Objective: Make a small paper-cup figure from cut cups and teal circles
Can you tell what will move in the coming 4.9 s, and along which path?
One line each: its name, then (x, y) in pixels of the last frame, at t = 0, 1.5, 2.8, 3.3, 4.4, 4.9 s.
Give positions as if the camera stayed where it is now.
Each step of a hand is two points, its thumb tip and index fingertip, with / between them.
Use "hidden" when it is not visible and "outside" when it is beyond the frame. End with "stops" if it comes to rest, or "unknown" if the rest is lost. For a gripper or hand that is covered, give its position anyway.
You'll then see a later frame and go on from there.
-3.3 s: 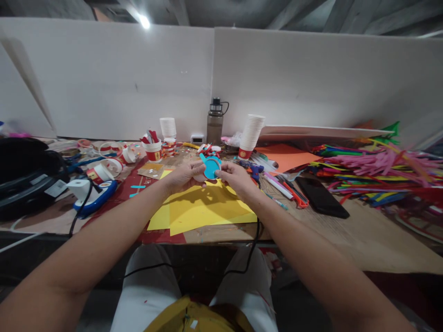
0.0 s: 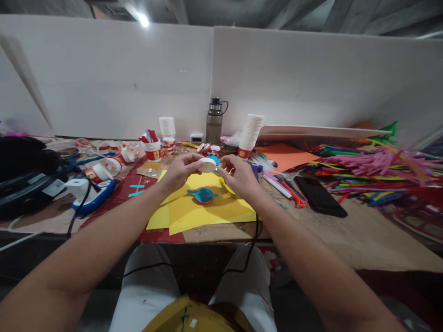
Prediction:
cut cup piece with teal circle and tabs: (204, 196) (204, 196) (208, 163) (207, 162) (209, 166) (209, 166)
white cut cup base: (208, 164) (206, 181) (217, 167) (216, 166) (215, 171) (215, 171)
left hand: (204, 162)/(204, 162) (190, 145)/(193, 158) (207, 168)/(219, 160) (205, 167)/(214, 158) (206, 170)/(218, 162) (207, 170)/(218, 167)
right hand: (220, 169)/(220, 165) (204, 188)/(202, 176) (210, 177)/(212, 154) (209, 175)/(214, 151) (209, 182)/(213, 158) (209, 184)/(213, 161)

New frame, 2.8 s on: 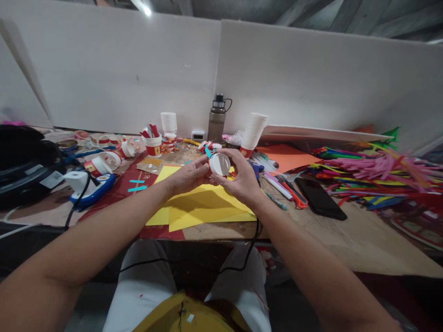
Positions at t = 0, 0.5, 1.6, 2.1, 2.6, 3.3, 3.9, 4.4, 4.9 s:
cut cup piece with teal circle and tabs: (210, 160) (209, 160) (212, 163) (212, 164) (211, 162) (211, 162) (211, 162) (210, 164) (198, 157)
white cut cup base: (219, 165) (219, 163) (218, 169) (218, 169) (219, 167) (218, 167) (217, 166) (218, 168) (204, 158)
left hand: (210, 165)/(222, 158) (208, 165)/(217, 155) (208, 167)/(220, 160) (209, 168)/(220, 165) (210, 166)/(220, 164) (209, 165)/(217, 167) (209, 164)/(219, 161) (216, 167)/(215, 172) (202, 157)/(208, 151)
right hand: (212, 175)/(215, 152) (211, 173)/(217, 149) (211, 180)/(216, 156) (211, 182)/(216, 159) (216, 174)/(215, 156) (217, 175)/(215, 156) (217, 174)/(217, 156) (212, 175)/(214, 162) (214, 173)/(217, 156)

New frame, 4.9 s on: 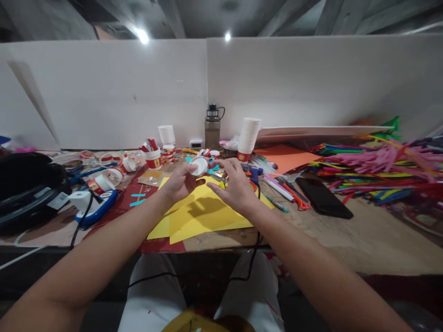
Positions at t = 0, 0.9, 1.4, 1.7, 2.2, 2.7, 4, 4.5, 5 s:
cut cup piece with teal circle and tabs: (195, 167) (205, 176) (206, 176) (208, 173) stops
white cut cup base: (199, 167) (207, 179) (210, 178) (213, 175) stops
left hand: (197, 166)/(203, 160) (209, 179)/(210, 180) (211, 179)/(206, 185) (212, 176)/(214, 181) (214, 179)/(216, 164) (213, 184)/(213, 166) (211, 185)/(212, 167) (212, 185)/(213, 168) (212, 182)/(217, 169)

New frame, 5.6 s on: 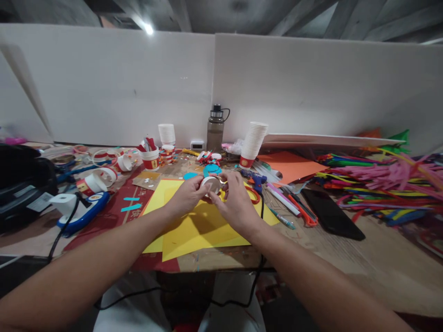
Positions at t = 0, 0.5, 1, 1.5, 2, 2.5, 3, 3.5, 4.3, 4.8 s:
cut cup piece with teal circle and tabs: (207, 183) (210, 182) (202, 180) (196, 183) (196, 179) (181, 170) (179, 168) (181, 170) (184, 171) (192, 169)
white cut cup base: (211, 185) (211, 189) (204, 176) (198, 180) (198, 175) (184, 167) (182, 167) (184, 169) (186, 169) (194, 173)
teal and clear pen: (283, 219) (283, 219) (283, 219) (283, 219) (283, 219) (283, 219) (283, 219) (283, 219) (283, 204) (258, 165)
left hand: (215, 184)/(214, 185) (215, 187)/(216, 186) (205, 175)/(208, 174) (200, 178)/(201, 176) (198, 174)/(200, 171) (183, 164)/(183, 163) (182, 166)/(182, 163) (184, 167)/(185, 166) (187, 166)/(187, 165) (195, 173)/(197, 171)
right hand: (213, 191)/(216, 178) (220, 184)/(218, 185) (232, 172)/(230, 172) (243, 168)/(241, 168) (206, 202)/(201, 204) (257, 170)/(255, 168) (289, 183)/(287, 184) (287, 194)/(285, 194) (286, 204)/(275, 200) (253, 192)/(255, 164)

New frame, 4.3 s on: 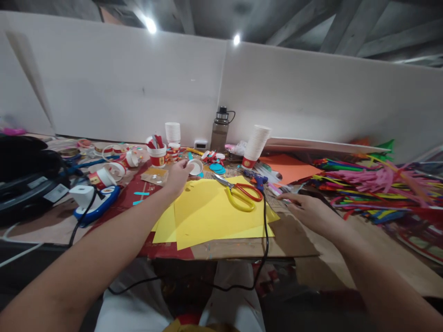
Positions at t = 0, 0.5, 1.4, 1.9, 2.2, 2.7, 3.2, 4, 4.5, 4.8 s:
cut cup piece with teal circle and tabs: (193, 169) (202, 167) (218, 177) (222, 175) (222, 174) (223, 176) (223, 176) (223, 175) (222, 175) (215, 171)
white cut cup base: (195, 167) (204, 171) (219, 182) (222, 181) (222, 181) (223, 182) (222, 182) (223, 182) (221, 181) (215, 176)
teal and clear pen: (285, 202) (271, 165) (241, 182) (244, 183) (245, 183) (245, 185) (245, 184) (247, 183) (246, 183) (267, 178)
left hand: (197, 164)/(197, 163) (205, 171)/(206, 169) (222, 182)/(225, 180) (225, 182)/(227, 179) (227, 181)/(227, 181) (227, 181)/(227, 183) (227, 181)/(228, 179) (228, 181)/(229, 180) (227, 182)/(227, 180) (220, 177)/(221, 175)
right hand: (288, 202)/(277, 198) (265, 189)/(265, 164) (227, 183)/(227, 171) (231, 182)/(233, 178) (233, 181)/(233, 178) (233, 181)/(233, 180) (232, 181)/(233, 179) (232, 181)/(233, 178) (231, 180)/(233, 178) (247, 169)/(249, 175)

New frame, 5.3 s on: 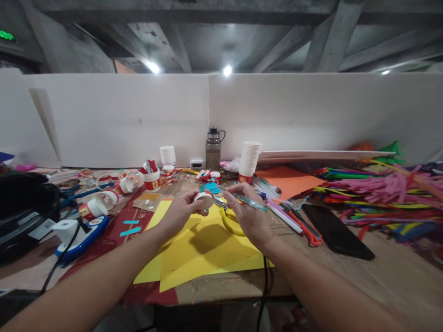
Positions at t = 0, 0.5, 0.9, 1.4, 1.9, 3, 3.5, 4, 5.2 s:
cut cup piece with teal circle and tabs: (204, 194) (205, 198) (205, 199) (206, 202) (208, 203) (201, 200) (204, 201) (204, 201) (206, 204)
white cut cup base: (204, 199) (206, 203) (206, 205) (207, 208) (208, 210) (203, 206) (205, 207) stops
teal and clear pen: (247, 201) (245, 205) (253, 211) (232, 212) (232, 215) (243, 211) (250, 196) (243, 205) (238, 206)
left hand: (207, 199)/(210, 196) (209, 202)/(212, 198) (210, 202)/(213, 200) (212, 205)/(215, 203) (213, 207)/(216, 205) (207, 201)/(207, 202) (208, 203)/(208, 203) (208, 202)/(209, 198) (211, 207)/(213, 204)
right hand: (227, 191)/(229, 193) (223, 197)/(223, 198) (226, 197)/(226, 195) (215, 206)/(215, 195) (215, 206)/(215, 197) (225, 198)/(223, 194) (228, 192)/(223, 196) (218, 198)/(220, 198) (214, 203)/(217, 204)

